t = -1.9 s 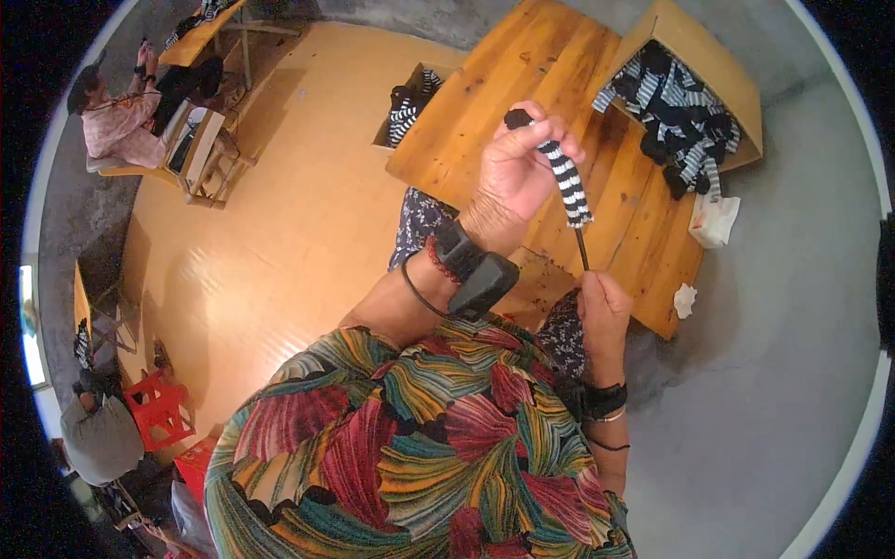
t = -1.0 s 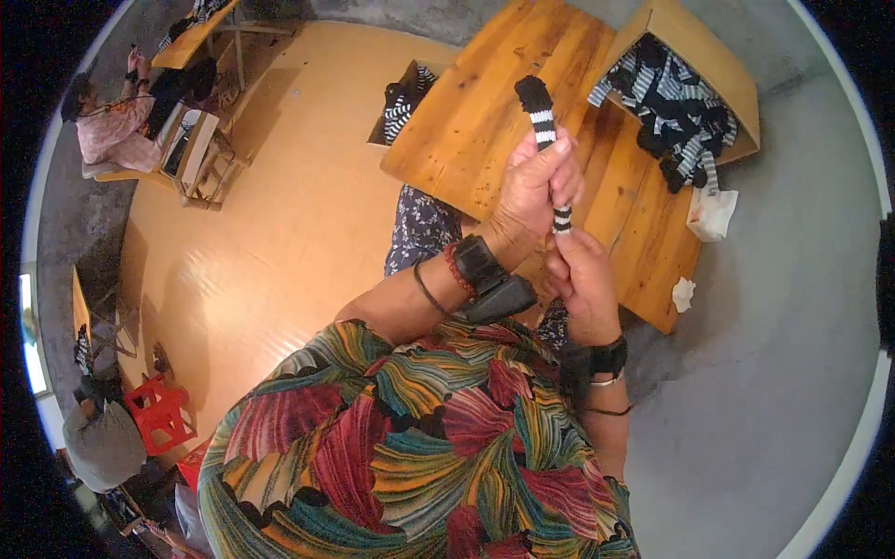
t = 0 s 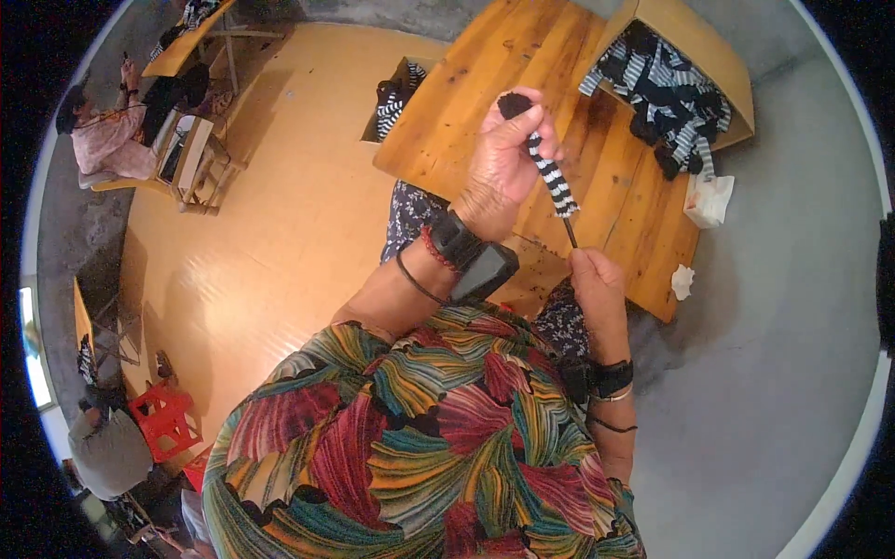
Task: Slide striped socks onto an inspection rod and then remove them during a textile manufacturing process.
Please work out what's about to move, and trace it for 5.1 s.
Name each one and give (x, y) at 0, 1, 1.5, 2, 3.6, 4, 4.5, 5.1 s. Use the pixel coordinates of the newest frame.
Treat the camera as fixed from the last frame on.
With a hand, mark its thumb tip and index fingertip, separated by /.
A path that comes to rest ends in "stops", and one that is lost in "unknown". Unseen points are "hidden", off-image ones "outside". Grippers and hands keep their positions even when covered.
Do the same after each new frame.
black-and-white striped sock: (543, 159) (559, 165) (566, 204) (549, 174) (570, 184) (596, 163) (579, 190) (586, 201)
thin black rod with gold band: (569, 231) (575, 248) (575, 251) (576, 253) hidden hidden hidden hidden
left hand: (535, 107)/(538, 94) (525, 101)/(544, 103) (565, 132)/(569, 126) (522, 99)/(553, 112) (549, 112)/(569, 112) (598, 155)/(594, 145) (584, 138)/(592, 142) (574, 120)/(592, 122)
right hand: (576, 254)/(569, 273) (576, 257)/(569, 274) (566, 249)/(558, 260) (577, 263)/(571, 280) (585, 271)/(577, 281) (575, 255)/(570, 263) (582, 259)/(571, 264) (594, 265)/(584, 274)

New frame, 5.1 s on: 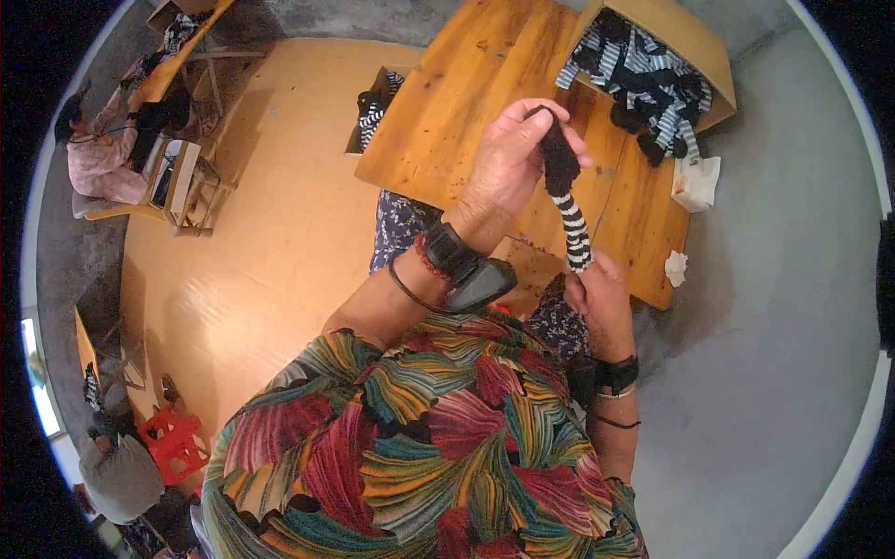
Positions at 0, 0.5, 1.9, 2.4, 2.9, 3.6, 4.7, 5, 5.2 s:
black-and-white striped sock: (562, 193) (562, 186) (571, 184) (562, 203) (566, 209) (604, 230) (576, 189) (587, 194) (584, 195)
left hand: (542, 112)/(562, 113) (568, 128)/(574, 138) (543, 153)/(554, 130) (559, 189)/(557, 178) (565, 169)/(565, 159) (605, 191)/(617, 199) (576, 156)/(580, 164) (570, 150)/(578, 164) (582, 158)/(581, 170)
right hand: (580, 258)/(570, 268) (549, 250)/(543, 265) (582, 267)/(573, 290) (580, 270)/(573, 282) (549, 263)/(551, 289) (552, 253)/(547, 285) (563, 250)/(559, 270) (627, 258)/(628, 267) (619, 257)/(621, 272)

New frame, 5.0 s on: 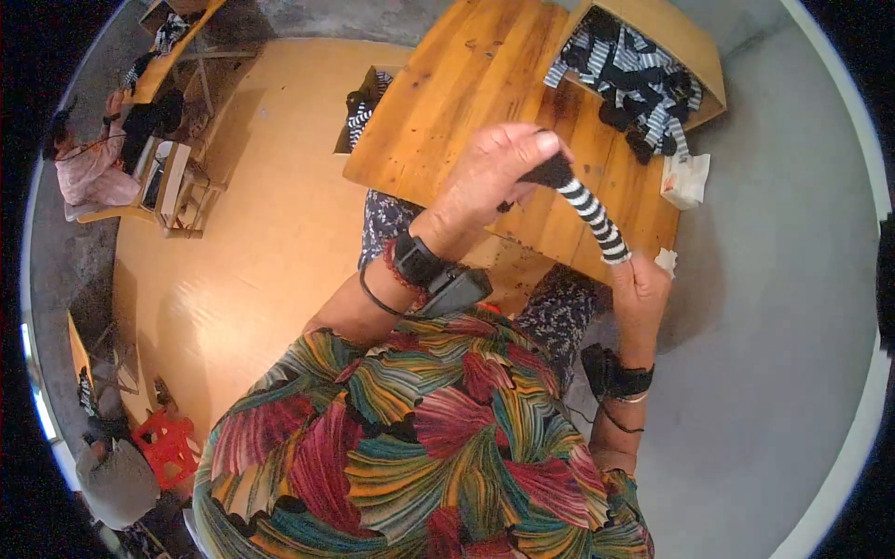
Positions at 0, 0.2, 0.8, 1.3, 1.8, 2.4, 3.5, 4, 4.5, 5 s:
black-and-white striped sock: (573, 191) (570, 193) (547, 192) (553, 191) (564, 193) (574, 192) (567, 198) (558, 200) (566, 206) (545, 200)
left hand: (555, 148)/(564, 162) (568, 155)/(567, 168) (550, 158)/(560, 165) (546, 147)/(546, 154) (559, 163)/(562, 166) (563, 152)/(566, 162) (555, 142)/(561, 159) (563, 150)/(571, 166) (557, 150)/(566, 170) (554, 149)/(565, 160)
right hand: (616, 255)/(617, 265) (607, 255)/(610, 270) (538, 254)/(535, 277) (563, 251)/(554, 271) (566, 249)/(562, 275) (590, 251)/(593, 275) (581, 256)/(578, 276) (549, 251)/(545, 279) (579, 264)/(575, 279) (537, 256)/(532, 279)

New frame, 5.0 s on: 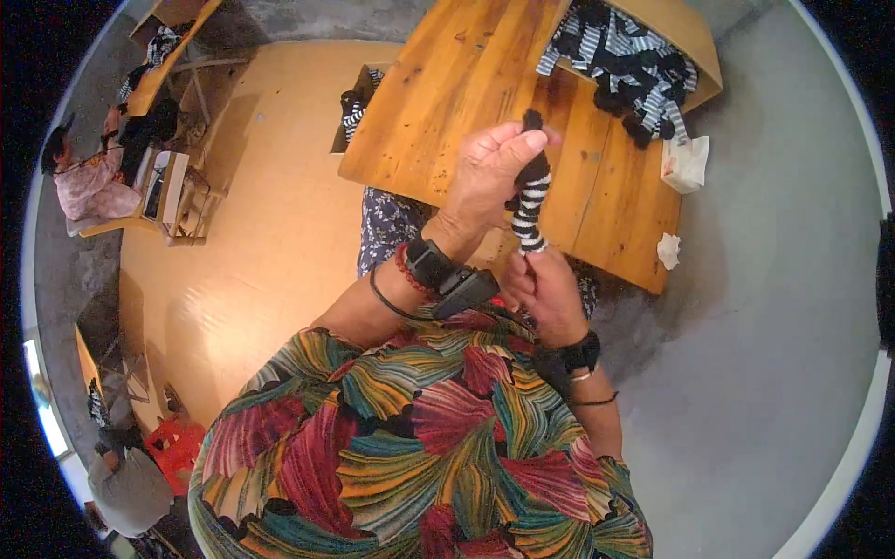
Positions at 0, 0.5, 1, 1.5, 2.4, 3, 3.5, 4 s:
black-and-white striped sock: (534, 187) (546, 188) (577, 181) (570, 173) (461, 155) (482, 199) (460, 209) (333, 136)
thin black rod with gold band: hidden hidden hidden hidden (587, 232) (498, 177) (468, 187) (495, 165)
left hand: (540, 135)/(553, 146) (546, 141)/(560, 156) (517, 162)/(517, 156) (481, 137)/(479, 129) (430, 119)/(451, 121) (465, 153)/(484, 159) (448, 177)/(449, 171) (330, 97)/(328, 107)
right hand: (531, 244)/(528, 267) (544, 243)/(538, 270) (580, 243)/(571, 266) (569, 236)/(563, 254) (580, 269)/(581, 276) (482, 230)/(481, 228) (473, 235)/(474, 237) (504, 191)/(507, 195)

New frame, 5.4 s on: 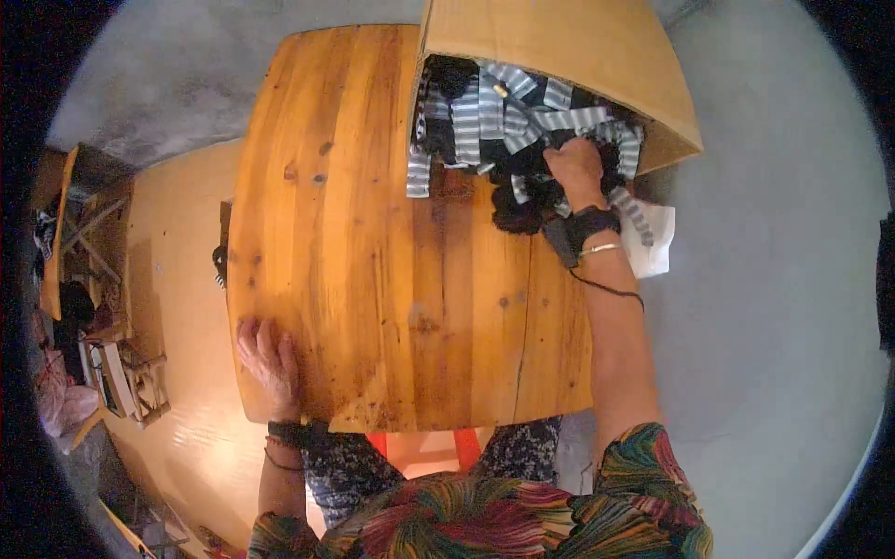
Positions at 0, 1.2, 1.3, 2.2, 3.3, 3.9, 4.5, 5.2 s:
thin black rod with gold band: (533, 120) (469, 351) (440, 404) (575, 502) (478, 456) (497, 463) (503, 415) (492, 435)
black-and-white striped sock: hidden (515, 349) (481, 393) (461, 495) (436, 465) (452, 474) (458, 449) (454, 455)
left hand: (283, 337)/(269, 321) (442, 395)/(453, 388) (456, 381)/(474, 384) (456, 486)/(467, 475) (429, 471)/(446, 460) (443, 470)/(449, 466) (446, 452)/(453, 449) (446, 451)/(450, 446)
right hand: (546, 150)/(564, 159) (500, 387)/(508, 371) (477, 426)/(484, 410) (511, 502)/(495, 506) (451, 476)/(447, 466) (463, 486)/(455, 475) (471, 447)/(463, 440) (464, 463)/(461, 459)

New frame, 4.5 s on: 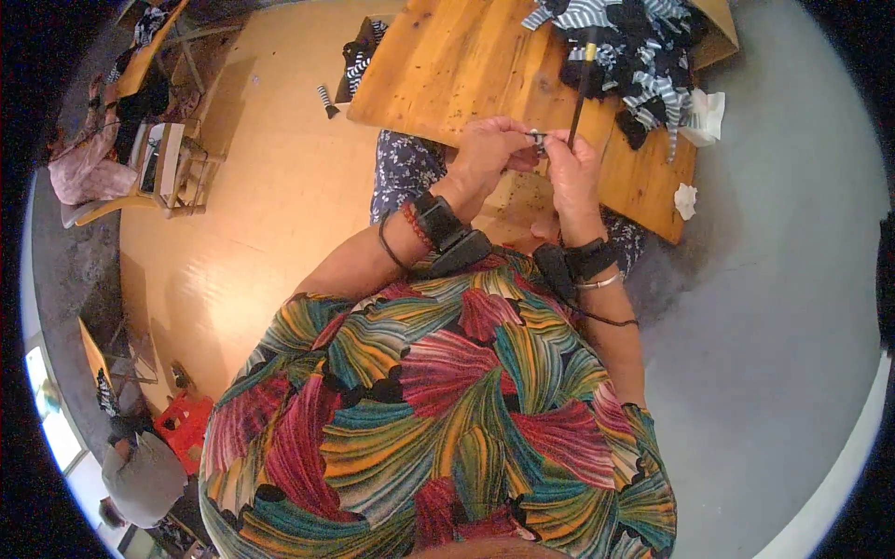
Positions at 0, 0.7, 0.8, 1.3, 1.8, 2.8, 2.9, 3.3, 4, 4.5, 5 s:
thin black rod with gold band: (579, 103) (570, 116) (571, 110) (571, 114) (572, 118) (601, 130) (587, 119) (579, 118) (573, 112) (563, 105) (556, 120)
black-and-white striped sock: (537, 140) (532, 146) (536, 148) (529, 137) (532, 145) (537, 138) (536, 141) (535, 135) (541, 140) (537, 142) (534, 162)
left hand: (529, 134)/(533, 140) (526, 141)/(529, 142) (525, 142)/(529, 143) (535, 142)/(525, 142) (526, 149)/(528, 144) (535, 138)/(540, 139) (535, 133)/(539, 136) (529, 136)/(540, 137) (535, 141)/(539, 139) (530, 143)/(533, 142) (532, 157)/(533, 158)
right hand: (549, 137)/(542, 137) (541, 147)/(537, 151) (543, 146)/(539, 151) (533, 146)/(530, 154) (534, 147)/(533, 151) (559, 141)/(554, 146) (552, 141)/(548, 146) (550, 146)/(546, 152) (547, 146)/(549, 152) (551, 144)/(552, 146) (541, 165)/(531, 162)

